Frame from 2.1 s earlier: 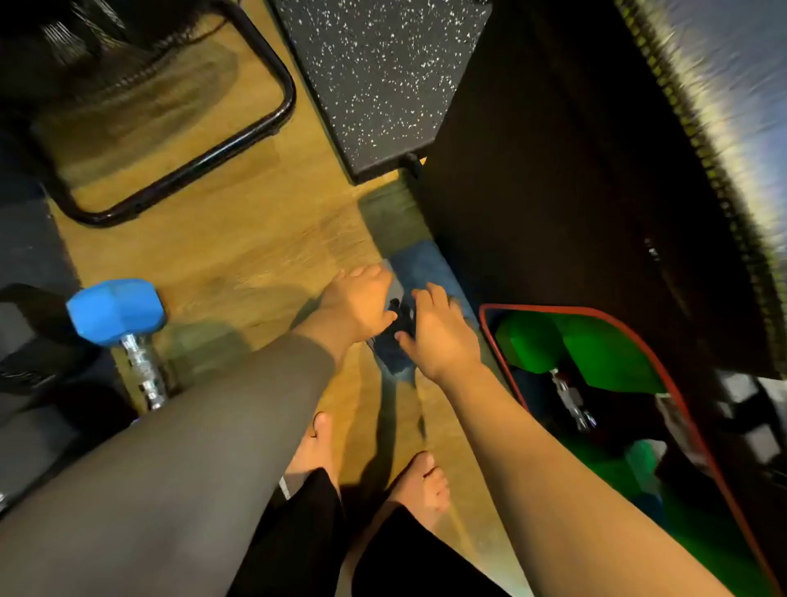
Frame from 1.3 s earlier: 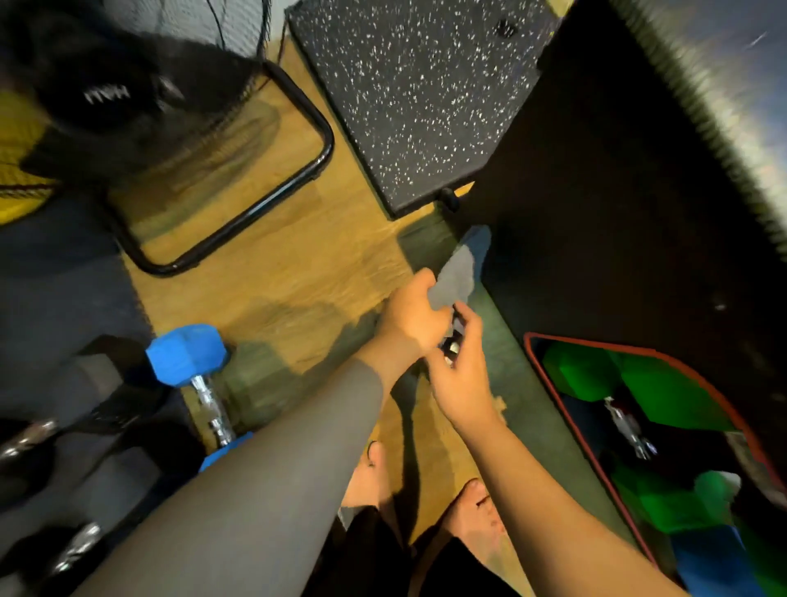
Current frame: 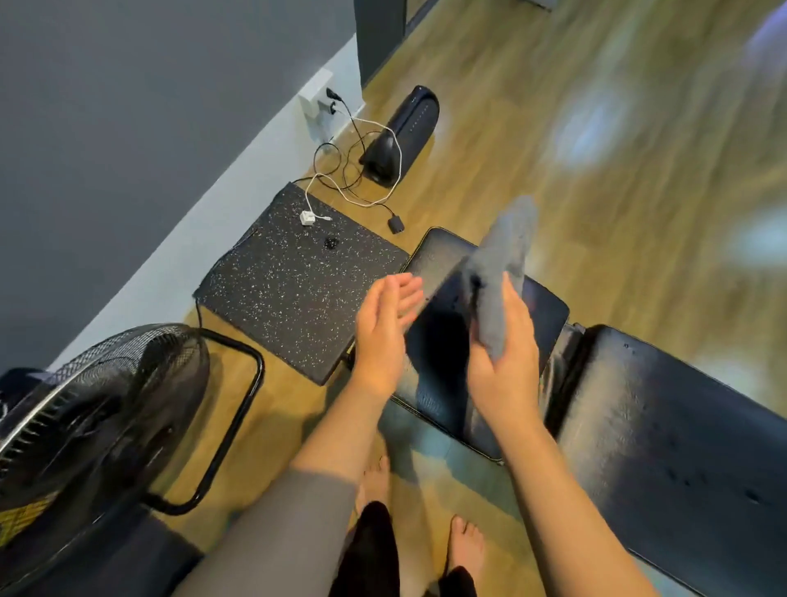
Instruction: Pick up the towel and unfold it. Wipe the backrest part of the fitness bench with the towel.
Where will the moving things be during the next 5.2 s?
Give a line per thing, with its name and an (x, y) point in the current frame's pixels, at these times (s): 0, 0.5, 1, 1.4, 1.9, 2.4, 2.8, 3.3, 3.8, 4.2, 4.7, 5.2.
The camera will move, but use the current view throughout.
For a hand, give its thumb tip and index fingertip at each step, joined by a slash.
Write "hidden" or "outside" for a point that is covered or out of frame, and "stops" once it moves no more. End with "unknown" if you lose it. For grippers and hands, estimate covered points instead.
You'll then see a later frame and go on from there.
gray towel: (499, 273) (441, 335) (452, 281) (430, 293) (439, 302) (447, 289) (476, 257) (425, 287) (442, 255) (429, 291) (479, 287) (414, 366)
left hand: (396, 278)/(418, 280) (396, 285)/(388, 295) (379, 269)/(386, 286) (381, 267)/(394, 287) (430, 276)/(428, 281) (441, 251)/(452, 260) (403, 272)/(387, 268) (385, 313)/(385, 305) (379, 305)/(383, 292) (362, 272)/(393, 295) (419, 268)/(413, 265) (417, 257)/(412, 265)
right hand: (482, 329)/(489, 280) (379, 350)/(432, 304) (420, 280)/(436, 249) (404, 296)/(412, 267) (426, 300)/(450, 281) (455, 260)/(452, 258) (461, 282)/(503, 228) (403, 318)/(417, 263) (423, 269)/(436, 232) (407, 313)/(420, 269) (460, 298)/(477, 260) (393, 395)/(397, 347)

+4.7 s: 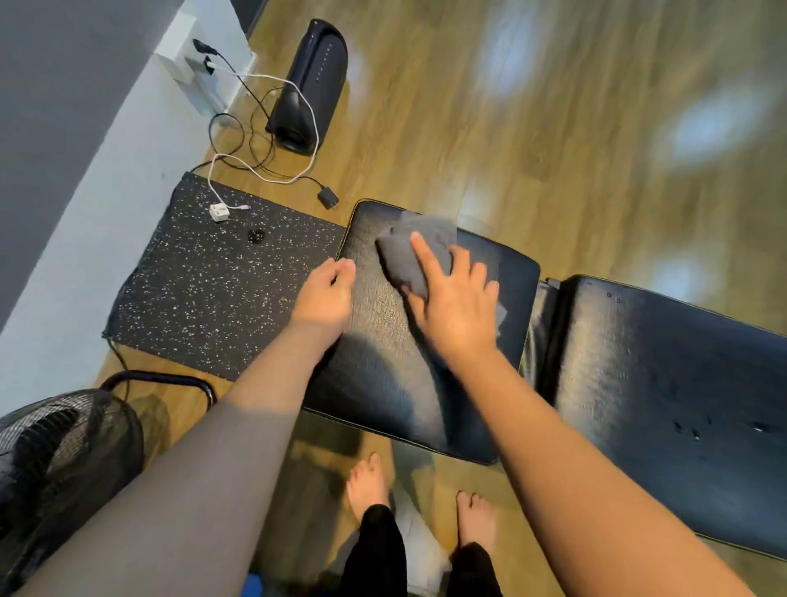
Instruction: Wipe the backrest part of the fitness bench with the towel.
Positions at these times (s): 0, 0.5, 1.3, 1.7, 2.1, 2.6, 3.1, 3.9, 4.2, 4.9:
gray towel: (430, 268) (371, 386) (476, 354) (513, 288) (497, 345) (459, 260) (343, 373) (329, 363) (404, 235) (391, 315)
left hand: (351, 262)/(345, 256) (344, 248)/(344, 255) (426, 321)/(427, 271) (425, 321)/(426, 272) (424, 323)/(427, 272) (313, 321)/(313, 321) (268, 317)/(322, 326) (260, 324)/(310, 337) (260, 328)/(314, 329) (270, 331)/(316, 329)
right hand: (410, 287)/(422, 235) (356, 425)/(346, 367) (442, 386)/(474, 335) (493, 289)/(527, 255) (456, 359)/(497, 320) (439, 275)/(453, 226) (330, 411)/(318, 358) (315, 398)/(305, 347) (383, 254)/(395, 204) (388, 347)/(385, 292)

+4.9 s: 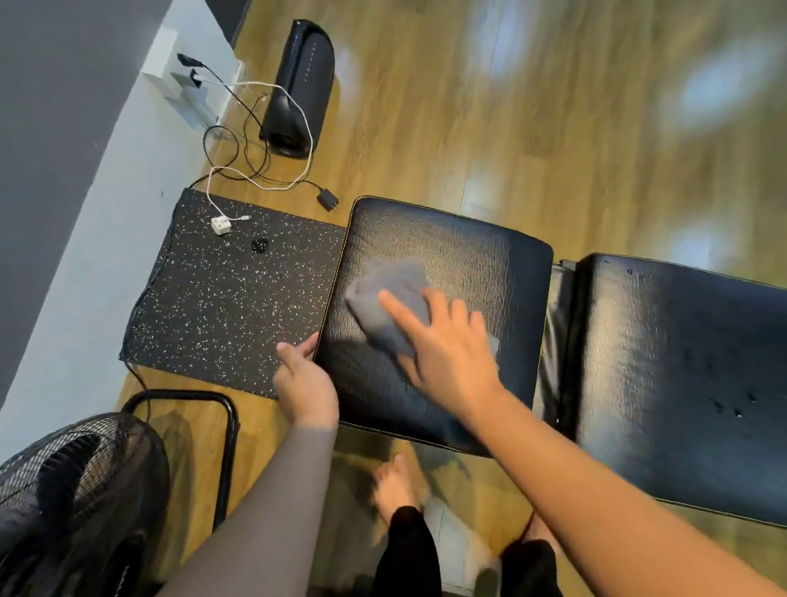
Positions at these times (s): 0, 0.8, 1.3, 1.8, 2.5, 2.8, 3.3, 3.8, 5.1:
gray towel: (401, 314) (441, 246) (363, 294) (518, 322) (446, 337) (489, 273) (430, 274) (343, 330) (520, 303)
left hand: (278, 341)/(325, 335) (285, 357)/(313, 337) (298, 359)/(312, 354) (288, 353)/(327, 334) (288, 333)/(331, 339) (303, 317)/(324, 329) (291, 318)/(335, 326) (288, 322)/(331, 341) (313, 304)/(352, 336)
right hand: (401, 347)/(392, 290) (416, 266)/(438, 212) (337, 333)/(350, 272) (490, 330)/(529, 291) (418, 369)/(439, 311) (450, 288)/(487, 237) (410, 300)/(421, 243) (333, 365)/(325, 321) (484, 317)/(521, 270)

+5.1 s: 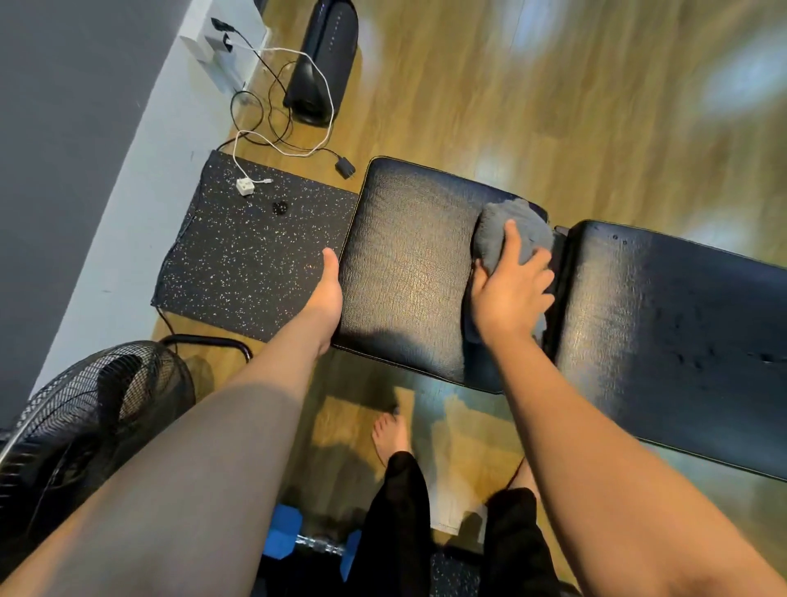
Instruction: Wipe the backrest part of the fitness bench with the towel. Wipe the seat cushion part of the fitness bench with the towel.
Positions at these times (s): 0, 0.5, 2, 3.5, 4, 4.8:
gray towel: (510, 256) (414, 305) (699, 252) (641, 247) (581, 368) (594, 380)
left hand: (331, 242)/(362, 282) (339, 241)/(361, 280) (536, 319)/(541, 253) (531, 323)/(541, 256) stops
right hand: (479, 268)/(514, 227) (402, 343)/(407, 285) (665, 256)/(702, 214) (623, 264)/(631, 218) (592, 406)/(568, 363) (599, 421)/(578, 373)

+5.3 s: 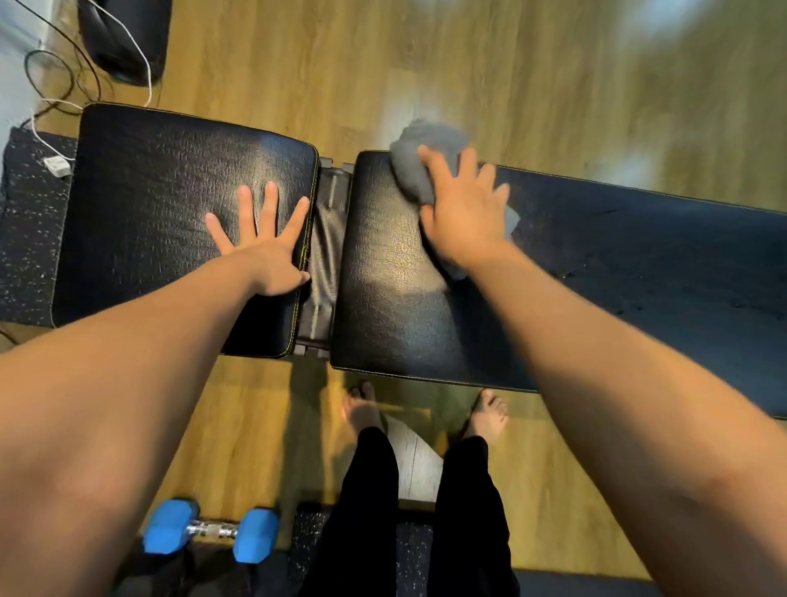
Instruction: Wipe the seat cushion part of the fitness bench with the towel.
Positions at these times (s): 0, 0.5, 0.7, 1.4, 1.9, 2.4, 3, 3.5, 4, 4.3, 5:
gray towel: (440, 179) (424, 267) (490, 173) (478, 226) (440, 330) (579, 192) (552, 253) (526, 302) (667, 215) (606, 300) (684, 232)
left hand: (307, 277)/(300, 200) (371, 190)/(357, 214) (373, 187)/(346, 215) (425, 201)/(384, 206) (430, 214)/(386, 208) (475, 229)/(442, 222) (484, 239)/(441, 231) (494, 249)/(443, 224) (595, 240)/(559, 223) (567, 250)/(531, 243) (596, 252)/(560, 231)
right hand: (427, 209)/(427, 155) (425, 310)/(411, 253) (474, 186)/(486, 141) (466, 255)/(470, 202) (426, 377)/(428, 317) (559, 202)/(579, 166) (539, 290)/(551, 238) (499, 352)/(513, 291) (644, 227)/(667, 184) (570, 341)/(590, 286) (649, 246)/(681, 203)

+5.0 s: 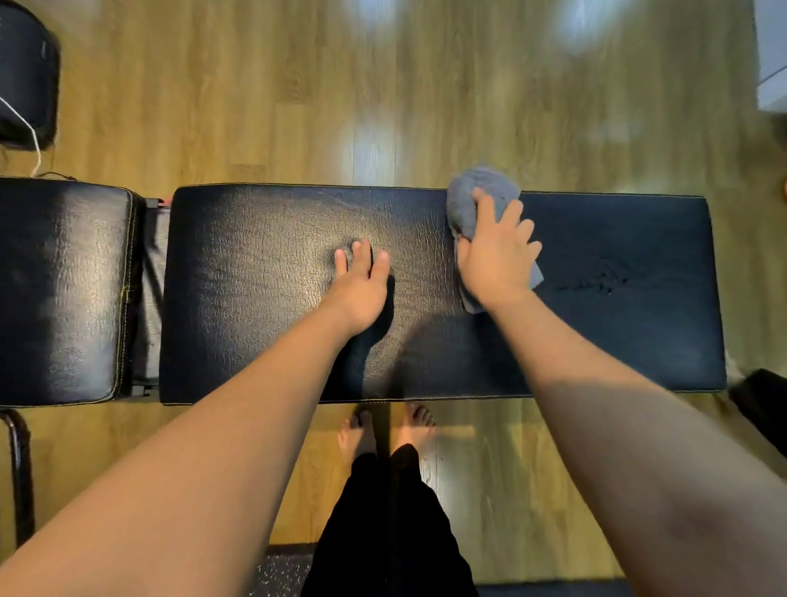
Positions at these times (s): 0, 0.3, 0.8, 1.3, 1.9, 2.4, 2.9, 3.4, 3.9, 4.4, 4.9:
gray towel: (488, 224) (410, 354) (536, 214) (460, 318) (493, 363) (583, 223) (546, 323) (620, 232) (614, 268) (613, 319) (705, 222)
left hand: (384, 255)/(368, 239) (389, 254)/(368, 239) (400, 269)/(373, 246) (414, 265)/(372, 247) (509, 253)/(498, 231) (515, 273)/(493, 234) (522, 348)/(499, 250) (516, 316)/(494, 251) (542, 265)/(529, 236) (548, 302)/(548, 247) (551, 300)/(548, 245)
right hand: (462, 241)/(480, 198) (400, 402)/(397, 343) (509, 227)/(528, 187) (450, 358)/(444, 305) (468, 372)/(466, 345) (563, 239)/(581, 196) (537, 366)/(544, 312) (595, 253)/(613, 208) (601, 297)/(611, 250) (595, 361)/(608, 308) (683, 231)/(704, 194)

